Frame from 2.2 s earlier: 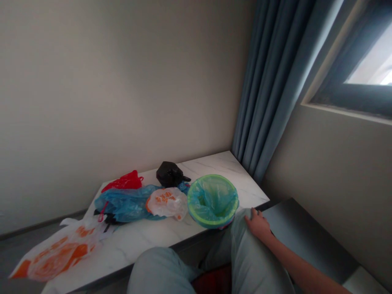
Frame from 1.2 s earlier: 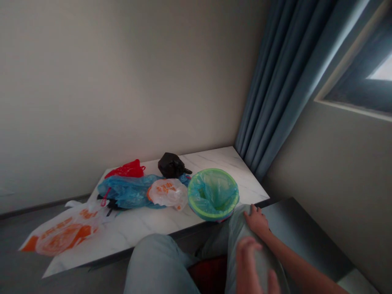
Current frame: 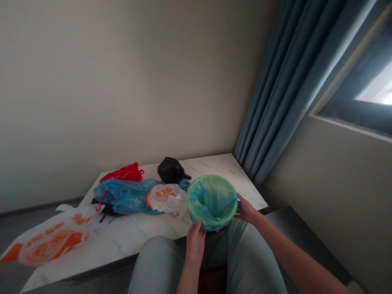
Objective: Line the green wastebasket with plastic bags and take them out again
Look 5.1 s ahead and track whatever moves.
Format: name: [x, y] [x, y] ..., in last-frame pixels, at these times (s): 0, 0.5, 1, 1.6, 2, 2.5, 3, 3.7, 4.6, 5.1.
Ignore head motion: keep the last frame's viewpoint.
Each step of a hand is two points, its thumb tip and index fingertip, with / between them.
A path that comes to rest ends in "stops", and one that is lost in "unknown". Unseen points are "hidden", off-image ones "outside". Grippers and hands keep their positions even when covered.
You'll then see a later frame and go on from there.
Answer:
blue plastic bag with red drawstring: [212, 203] [215, 202] [215, 201] [214, 202] [217, 209] [215, 206] [217, 210] [214, 204] [218, 207] [220, 208]
left hand: [201, 220]/[199, 218] [201, 220]/[199, 215] [200, 220]/[199, 214] [200, 220]/[200, 218] [194, 220]/[196, 218] [197, 219]/[196, 214] [195, 218]/[194, 215] [183, 216]/[182, 211] [195, 218]/[191, 211] [197, 219]/[194, 209]
right hand: [236, 193]/[230, 201] [236, 199]/[240, 193] [232, 209]/[236, 201] [246, 207]/[244, 210] [244, 208]/[242, 213] [237, 210]/[241, 214] [242, 207]/[246, 210] [232, 213]/[234, 223] [242, 205]/[242, 206] [245, 200]/[243, 203]

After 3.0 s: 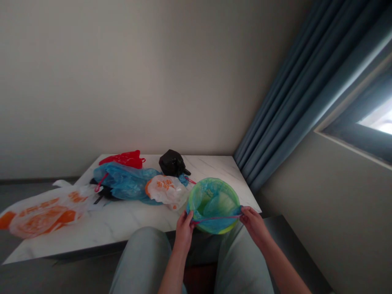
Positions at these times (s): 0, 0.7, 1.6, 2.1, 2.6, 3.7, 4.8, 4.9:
blue plastic bag with red drawstring: [214, 208] [212, 202] [215, 206] [217, 207] [216, 206] [215, 203] [215, 199] [213, 198]
left hand: [194, 212]/[192, 209] [182, 208]/[181, 204] [194, 212]/[189, 205] [196, 213]/[193, 203] [194, 212]/[188, 201] [199, 209]/[194, 212] [202, 211]/[198, 215] [202, 210]/[198, 215]
right hand: [241, 208]/[243, 212] [230, 212]/[231, 222] [239, 206]/[239, 208] [243, 202]/[240, 205] [236, 203]/[236, 207] [226, 191]/[224, 194] [220, 181]/[221, 180] [221, 182]/[222, 177]

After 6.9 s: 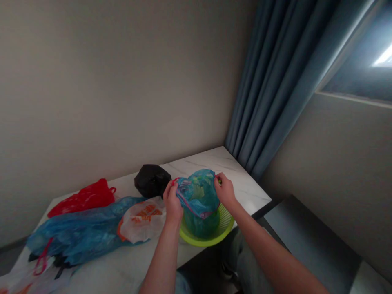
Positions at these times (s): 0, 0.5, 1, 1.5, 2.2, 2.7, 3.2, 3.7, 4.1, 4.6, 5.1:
blue plastic bag with red drawstring: [199, 200] [201, 189] [200, 187] [200, 187] [196, 187] [195, 183] [193, 183] [197, 182] stops
left hand: [177, 184]/[178, 184] [178, 179]/[181, 178] [182, 181]/[180, 183] [180, 177]/[181, 183] [172, 180]/[171, 185] [173, 178]/[172, 180] [175, 186]/[166, 176] [180, 180]/[169, 170] [174, 184]/[176, 177] [177, 185]/[166, 174] [170, 178]/[175, 175]
right hand: [215, 179]/[214, 180] [216, 168]/[217, 172] [215, 168]/[219, 172] [218, 165]/[220, 173] [217, 166]/[219, 176] [214, 169]/[213, 167] [215, 168]/[215, 169] [220, 164]/[218, 171] [215, 168]/[217, 164] [213, 168]/[215, 161] [216, 165]/[213, 171]

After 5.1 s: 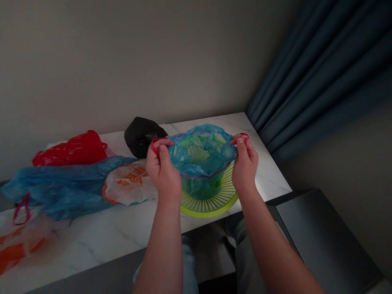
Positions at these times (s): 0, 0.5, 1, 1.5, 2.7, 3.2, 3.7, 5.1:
blue plastic bag with red drawstring: [202, 156] [203, 157] [209, 165] [213, 175] [210, 177] [210, 180] [208, 178] [203, 177]
left hand: [163, 146]/[171, 143] [133, 148]/[143, 137] [168, 144]/[190, 153] [210, 151]/[218, 150] [212, 154]/[211, 151] [217, 157]/[212, 148] [214, 158]/[208, 157] [200, 157]/[201, 156]
right hand: [241, 139]/[233, 146] [257, 138]/[254, 141] [239, 138]/[236, 142] [220, 148]/[221, 142] [215, 148]/[205, 155] [216, 146]/[213, 143] [214, 148]/[214, 149] [207, 161]/[205, 160]

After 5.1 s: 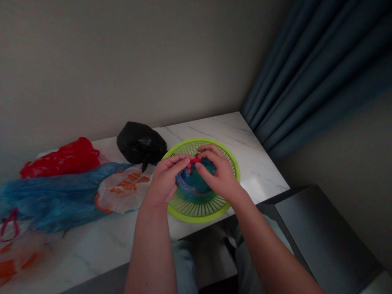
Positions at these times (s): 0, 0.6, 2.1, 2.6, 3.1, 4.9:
blue plastic bag with red drawstring: [196, 181] [199, 170] [205, 176] [101, 276] outside [116, 257]
large white plastic bag with orange print: [21, 261] [21, 261] [21, 261] [21, 261] [21, 261] outside
left hand: [192, 161]/[193, 159] [148, 151]/[141, 153] [180, 111]/[175, 87] unknown
right hand: [199, 165]/[197, 164] [240, 143]/[241, 147] [242, 147]/[241, 140] [241, 153]/[239, 147] [234, 154]/[234, 146] [208, 161]/[202, 159]

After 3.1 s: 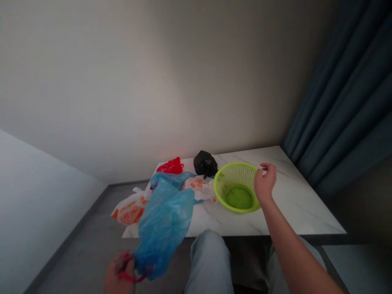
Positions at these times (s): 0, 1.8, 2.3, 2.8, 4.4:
blue plastic bag with red drawstring: [164, 225] [190, 215] stops
large white plastic bag with orange print: [130, 209] [133, 217] [140, 219] [174, 218] [229, 181]
left hand: [141, 253]/[136, 253] [156, 206]/[154, 206] [146, 219]/[146, 221] [183, 241]/[170, 216] unknown
right hand: [261, 172]/[261, 167] [243, 172]/[240, 170] [230, 181]/[227, 182] [192, 226]/[187, 217] [270, 160]/[284, 148]

